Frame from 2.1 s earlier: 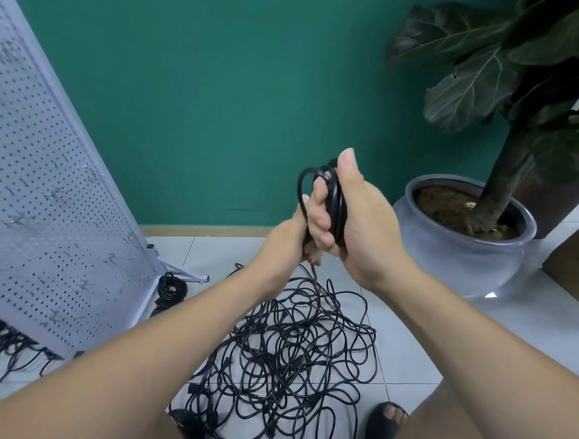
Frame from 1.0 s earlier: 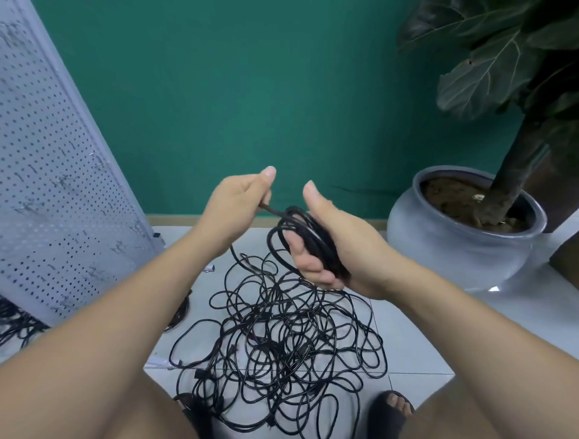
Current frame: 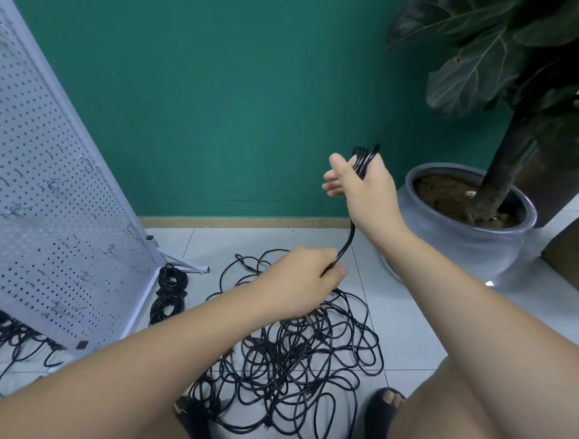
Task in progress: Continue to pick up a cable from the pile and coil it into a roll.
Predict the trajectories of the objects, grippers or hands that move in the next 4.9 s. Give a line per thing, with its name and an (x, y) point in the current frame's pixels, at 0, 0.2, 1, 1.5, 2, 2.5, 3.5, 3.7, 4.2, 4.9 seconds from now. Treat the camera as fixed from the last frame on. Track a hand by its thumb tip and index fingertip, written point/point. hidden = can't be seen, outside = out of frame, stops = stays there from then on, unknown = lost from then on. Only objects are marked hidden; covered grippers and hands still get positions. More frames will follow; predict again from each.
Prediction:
black power cable: (362, 163) (347, 177) (287, 236) (304, 224) (350, 158) (324, 206) (330, 181) (349, 154) (319, 233) (325, 190)
left hand: (343, 263)/(325, 277) (329, 239)/(321, 252) (271, 160)/(269, 196) (272, 170)/(290, 213) (354, 248)/(352, 270) (320, 228)/(309, 241) (324, 227)/(332, 268) (347, 253)/(339, 293) (316, 237)/(301, 241) (299, 218)/(306, 240)
right hand: (335, 158)/(343, 177) (322, 177)/(337, 194) (264, 214)/(271, 236) (280, 193)/(295, 218) (325, 152)/(325, 194) (309, 180)/(322, 222) (322, 136)/(328, 197) (326, 149)/(345, 196) (301, 194)/(321, 241) (300, 167)/(332, 204)

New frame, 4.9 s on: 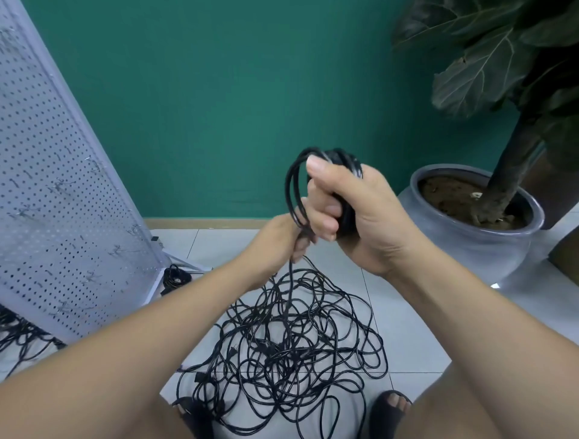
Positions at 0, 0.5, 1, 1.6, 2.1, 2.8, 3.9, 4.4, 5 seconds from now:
black power cable: (331, 192) (345, 170) (305, 246) (322, 203) (358, 160) (319, 251) (335, 198) (343, 190) (347, 190)
left hand: (304, 219)/(312, 242) (341, 253)/(328, 271) (282, 210)/(283, 235) (299, 235)/(305, 241) (350, 248)/(340, 280) (303, 233)/(279, 234) (266, 207)/(270, 203) (298, 191)/(306, 199) (307, 212)/(315, 229)
right hand: (306, 169)/(339, 206) (306, 177)/(347, 194) (289, 201)/(301, 254) (304, 170)/(319, 211) (326, 155)/(343, 197) (290, 212)/(308, 252) (333, 190)/(358, 196) (348, 176)/(371, 191) (324, 174)/(348, 197)

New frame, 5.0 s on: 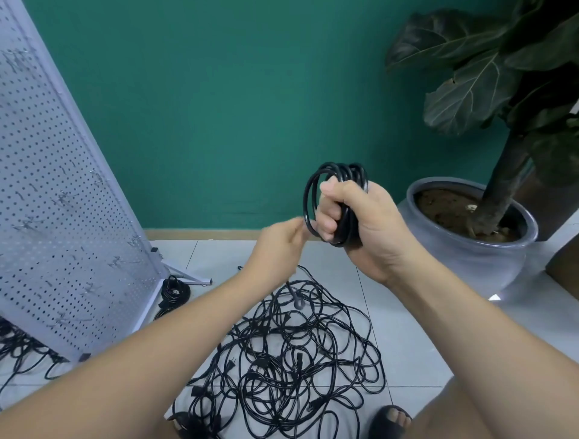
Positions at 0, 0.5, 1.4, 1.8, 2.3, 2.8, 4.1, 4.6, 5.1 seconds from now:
black power cable: (342, 205) (351, 180) (300, 238) (334, 202) (327, 217) (285, 256) (324, 238) (314, 246) (327, 203)
left hand: (305, 226)/(312, 242) (343, 253)/(337, 266) (265, 190)/(264, 216) (334, 250)/(329, 272) (329, 241)/(317, 257) (264, 172)/(262, 218) (329, 252)/(310, 262) (279, 184)/(263, 209) (305, 240)/(309, 259)
right hand: (319, 191)/(342, 213) (315, 186)/(344, 207) (289, 191)/(289, 244) (334, 158)/(327, 200) (324, 185)/(329, 233) (286, 200)/(270, 264) (309, 205)/(327, 255) (301, 200)/(299, 255) (299, 217)/(313, 231)

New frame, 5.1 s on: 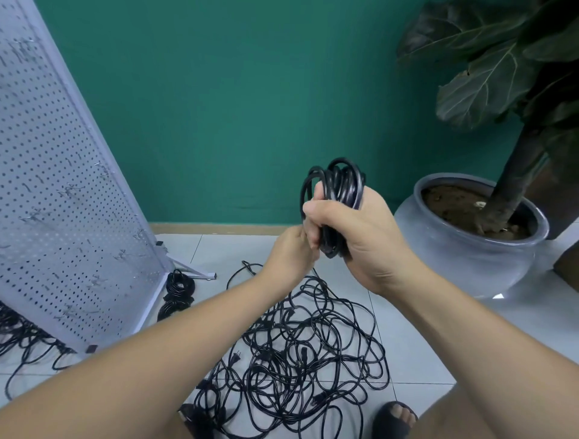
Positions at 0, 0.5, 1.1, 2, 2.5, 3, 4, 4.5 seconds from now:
black power cable: (338, 197) (363, 177) (320, 245) (339, 197) (362, 173) (330, 224) (335, 203) (354, 183)
left hand: (314, 235)/(318, 254) (352, 270)/(341, 287) (316, 236)/(300, 225) (309, 207)/(304, 233) (358, 277)/(347, 294) (331, 242)/(318, 244) (302, 219)/(319, 233) (355, 268)/(339, 286)
right hand: (310, 211)/(324, 225) (334, 191)/(351, 207) (305, 196)/(307, 245) (310, 214)/(320, 217) (313, 184)/(352, 203) (315, 196)/(325, 246) (308, 226)/(315, 222) (314, 190)/(352, 216)

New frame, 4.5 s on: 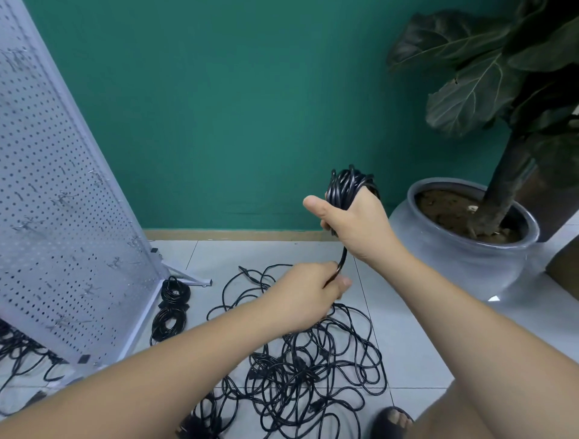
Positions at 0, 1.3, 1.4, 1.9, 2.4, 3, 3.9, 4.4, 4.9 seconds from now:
black power cable: (346, 190) (320, 215) (330, 204) (348, 193) (303, 259) (321, 231) (329, 219) (374, 189) (322, 210)
left hand: (348, 274)/(333, 292) (296, 212)/(296, 238) (303, 231)/(311, 254) (343, 272)/(321, 287) (288, 199)/(279, 230) (277, 222)/(285, 245) (301, 265)/(298, 282) (349, 268)/(327, 281) (330, 245)/(334, 237)
right hand: (306, 197)/(344, 223) (293, 236)/(308, 247) (294, 217)/(316, 231) (305, 207)/(352, 222) (290, 207)/(280, 266) (301, 219)/(306, 234) (316, 199)/(313, 217) (352, 161)/(355, 211) (337, 176)/(311, 228)

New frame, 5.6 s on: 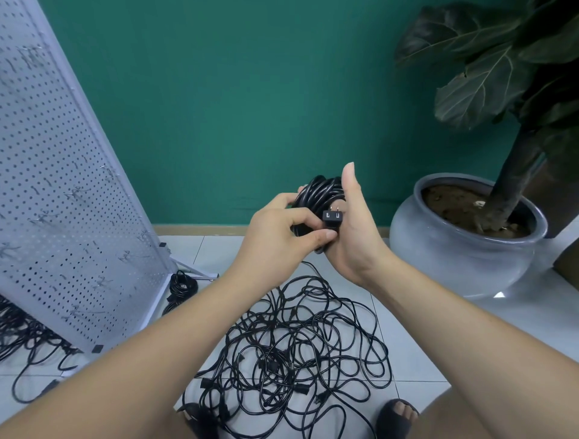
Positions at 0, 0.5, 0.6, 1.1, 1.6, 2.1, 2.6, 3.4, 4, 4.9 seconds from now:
black power cable: (318, 206) (309, 213) (306, 214) (291, 199) (289, 205) (293, 205) (307, 218) (296, 220) (306, 238) (278, 222)
left hand: (332, 234)/(327, 232) (328, 230)/(298, 177) (323, 226)/(302, 181) (308, 203)/(289, 172) (292, 211)/(286, 177) (290, 209)/(295, 178) (301, 223)/(305, 185) (289, 224)/(292, 191) (302, 239)/(308, 206) (267, 217)/(262, 191)
right hand: (344, 164)/(293, 202) (328, 171)/(287, 203) (320, 179)/(287, 205) (318, 209)/(319, 195) (317, 219)/(319, 218) (298, 208)/(329, 167) (302, 245)/(309, 211) (309, 249)/(308, 198) (321, 273)/(308, 255) (327, 255)/(320, 248)

